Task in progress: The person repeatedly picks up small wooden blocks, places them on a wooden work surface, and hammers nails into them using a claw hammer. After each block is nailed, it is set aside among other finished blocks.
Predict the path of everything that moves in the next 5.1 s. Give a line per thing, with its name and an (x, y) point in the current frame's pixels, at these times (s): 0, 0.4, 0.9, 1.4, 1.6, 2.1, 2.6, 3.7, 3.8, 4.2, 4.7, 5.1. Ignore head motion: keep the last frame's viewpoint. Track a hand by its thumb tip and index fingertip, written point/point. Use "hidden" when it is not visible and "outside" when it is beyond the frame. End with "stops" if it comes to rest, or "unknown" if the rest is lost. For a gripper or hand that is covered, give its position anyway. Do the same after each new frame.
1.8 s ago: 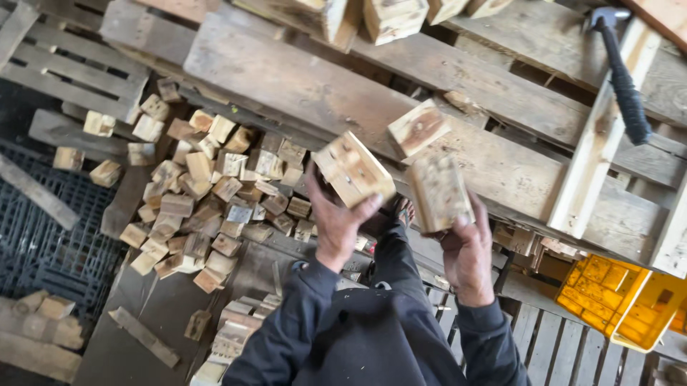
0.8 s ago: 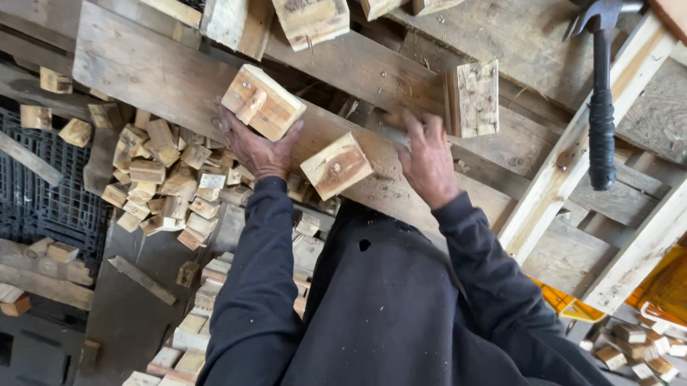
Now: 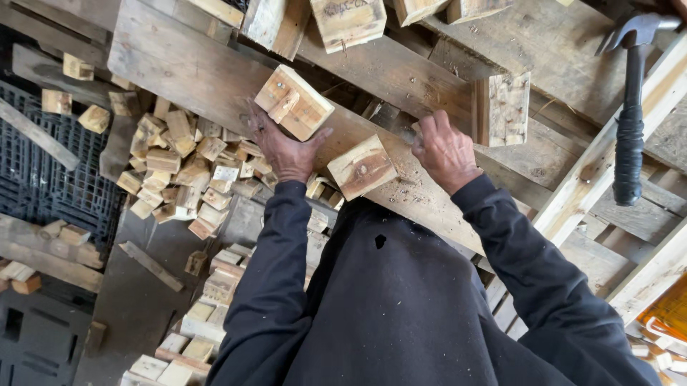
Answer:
claw hammer with black grip: (631, 105) (631, 105) (621, 74) (622, 71) (619, 71) (673, 109) (529, 161) outside outside outside outside (507, 159)
weathered grey wooden block: (501, 109) (501, 109) (501, 109) (496, 89) (467, 110) (407, 171) (410, 159) (416, 160) (417, 158) (416, 154) (416, 147) (419, 145)
small wood splinter: (413, 133) (542, 91) hidden hidden hidden hidden hidden hidden hidden hidden hidden hidden
left hand: (338, 123)/(247, 85) (362, 201)/(313, 137) (404, 178)/(341, 147) (528, 102)/(456, 84) (435, 113)/(451, 110) (416, 191)/(375, 169) (422, 179)/(375, 166) (429, 182)/(379, 164) (431, 179)/(384, 161) (428, 177)/(381, 158) (428, 164)/(376, 147) (427, 166)/(380, 152)
right hand: (419, 138)/(430, 127) (581, 82)/(568, 83) (599, 141)/(633, 127) (595, 131)/(635, 109) (590, 132)/(629, 114) (607, 182)/(614, 171) (539, 235)/(538, 212) outside outside (663, 242)/(631, 224) (664, 259)/(637, 244) (539, 208)/(537, 201)

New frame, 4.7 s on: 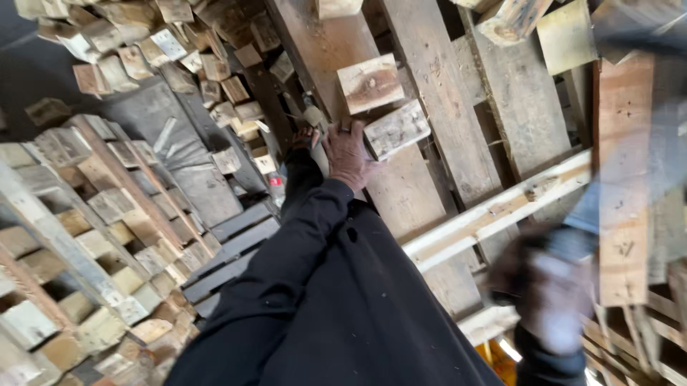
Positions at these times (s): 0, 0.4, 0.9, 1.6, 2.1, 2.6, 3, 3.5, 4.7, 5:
claw hammer with black grip: (596, 188) (462, 169) (462, 169) (440, 189) (551, 236) (560, 262) (621, 268) (416, 193) (452, 218) (455, 213)
weathered grey wooden block: (397, 130) (403, 126) (406, 126) (407, 125) (409, 119) (410, 118) (409, 122) (408, 123) hidden hidden
wooden block with dark nail stains: hidden hidden hidden hidden hidden hidden hidden hidden outside (594, 28)
left hand: (392, 156)/(363, 113) (392, 155)/(366, 116) (398, 157)/(371, 116) (397, 157)/(373, 116) (398, 155)/(375, 113) (397, 155)/(375, 115) (396, 156)/(375, 116) (395, 156)/(369, 120) outside outside/(594, 42)
right hand: (539, 266)/(519, 261) (464, 217)/(460, 217) (456, 209)/(456, 222) (438, 223)/(436, 226) (463, 223)/(460, 211) (472, 245)/(467, 233) (528, 272)/(510, 244) (413, 232)/(413, 232) (437, 239)/(429, 255) (440, 234)/(432, 247)

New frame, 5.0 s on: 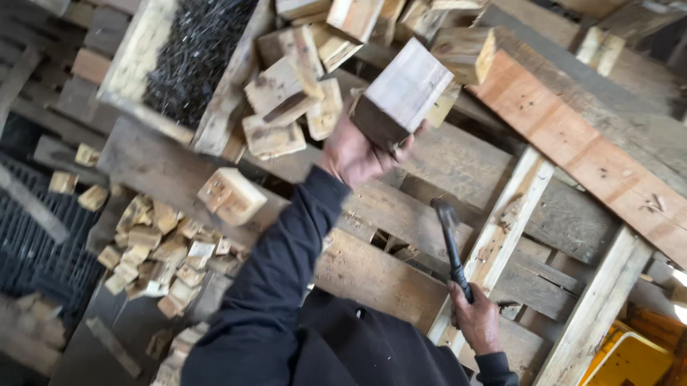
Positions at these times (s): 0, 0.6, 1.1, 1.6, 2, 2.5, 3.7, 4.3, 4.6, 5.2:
claw hammer with black grip: (452, 253) (452, 243) (455, 238) (455, 235) (456, 231) (390, 255) (549, 317) (427, 237) (393, 252) (402, 265)
wooden block with dark nail stains: (401, 94) (330, 251) (289, 238) (267, 220) (272, 233) (270, 259) (312, 235) (297, 245) (253, 232) (291, 246)
left hand: (362, 85)/(414, 99) (311, 264)/(302, 225) (315, 258)/(269, 232) (252, 236)/(254, 211) (295, 256)/(241, 244) (236, 285)/(275, 258) (283, 240)/(307, 235) (273, 267)/(298, 254) (248, 271)/(252, 241) (309, 271)/(257, 232)
right hand: (450, 284)/(455, 296) (449, 273)/(454, 285) (452, 267)/(455, 273) (453, 263)/(456, 270) (455, 263)/(458, 270) (402, 301)/(407, 298) (521, 346)/(502, 303) (426, 314)/(418, 296) (406, 290)/(414, 294) (416, 303)/(421, 305)

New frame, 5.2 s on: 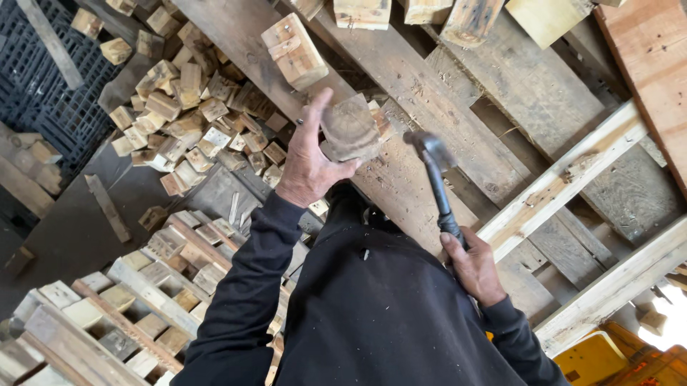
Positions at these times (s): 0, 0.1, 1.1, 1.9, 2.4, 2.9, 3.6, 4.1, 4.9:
claw hammer with black grip: (441, 196) (494, 177) (424, 164) (440, 178) (431, 174) (426, 163) (524, 120) (444, 164) (605, 178)
wooden block with dark nail stains: (352, 128) (362, 116) (360, 128) (353, 142) (352, 142) (353, 141) (360, 132) (359, 127) (382, 90)
left hand: (359, 163)/(324, 98) (375, 158)/(346, 91) (365, 160)/(345, 99) (362, 173)/(322, 136) (367, 167)/(321, 138) (366, 165)/(322, 139) (375, 165)/(330, 135) (372, 159)/(327, 131) (392, 124)/(344, 85)
right hand: (445, 235)/(445, 241) (480, 233)/(472, 228) (426, 204)/(438, 215) (437, 213)/(436, 226) (450, 220)/(445, 230) (458, 189)/(454, 210) (516, 204)/(505, 218) (446, 210)/(446, 221) (563, 236)/(517, 199)

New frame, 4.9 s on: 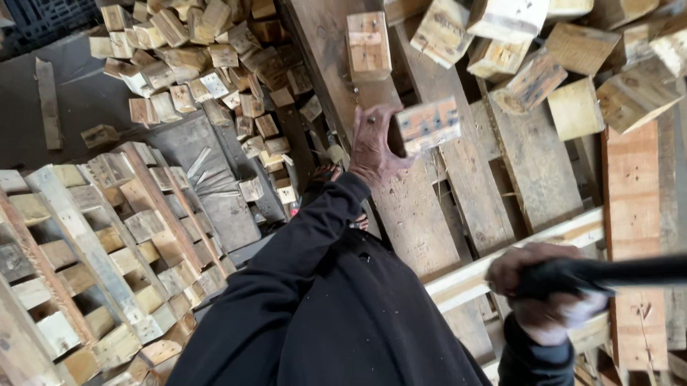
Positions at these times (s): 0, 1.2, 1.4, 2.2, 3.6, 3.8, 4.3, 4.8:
claw hammer with black grip: (617, 273) (465, 222) (463, 241) (412, 237) (453, 229) (497, 229) (459, 212) (460, 207)
wooden block with dark nail stains: (427, 127) (410, 114) (401, 109) (370, 178) (387, 126) (391, 158) (396, 152) (399, 149)
left hand: (421, 158)/(397, 108) (413, 147)/(379, 102) (399, 149)/(369, 111) (342, 170)/(355, 166) (393, 165)/(361, 123) (395, 185)/(367, 138) (395, 186)/(371, 131) (398, 185)/(374, 126)
right hand: (573, 307)/(533, 265) (453, 262)/(441, 264) (448, 276)/(437, 280) (414, 273)/(414, 277) (441, 268)/(432, 270) (475, 280)/(461, 275) (461, 260)/(454, 268) (465, 242)/(463, 258)

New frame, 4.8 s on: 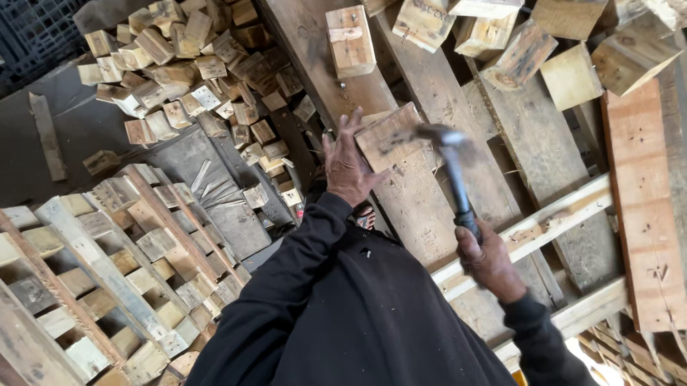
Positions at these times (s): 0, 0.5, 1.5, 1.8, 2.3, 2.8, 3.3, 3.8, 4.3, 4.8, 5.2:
claw hammer with black grip: (458, 188) (557, 220) (415, 191) (446, 205) (442, 211) (447, 203) (446, 195) (484, 189) (467, 180) (465, 186) (668, 255)
pale wooden block with orange streaks: (351, 42) (351, 42) (351, 42) (351, 42) (351, 42) (344, 48) (370, 119) (377, 128) (395, 123) (394, 126) (388, 133)
wooden block with dark nail stains: (391, 137) (396, 125) (381, 131) (417, 81) hidden hidden hidden hidden hidden hidden hidden
left hand: (395, 173)/(363, 117) (396, 163)/(361, 108) (392, 164)/(360, 114) (411, 105)/(380, 67) (434, 115)/(440, 105) (370, 72)/(320, 49) (323, 116)/(359, 112) (387, 170)/(349, 112) (396, 159)/(365, 110) (395, 161)/(368, 115) (391, 165)/(363, 116)
right hand: (467, 223)/(468, 239) (475, 234)/(478, 230) (422, 232)/(417, 243) (435, 237)/(425, 245) (428, 233)/(419, 240) (431, 220)/(421, 234) (431, 215)/(422, 227) (467, 226)/(461, 228) (465, 223)/(459, 233) (463, 217)/(459, 236) outside/(665, 263)

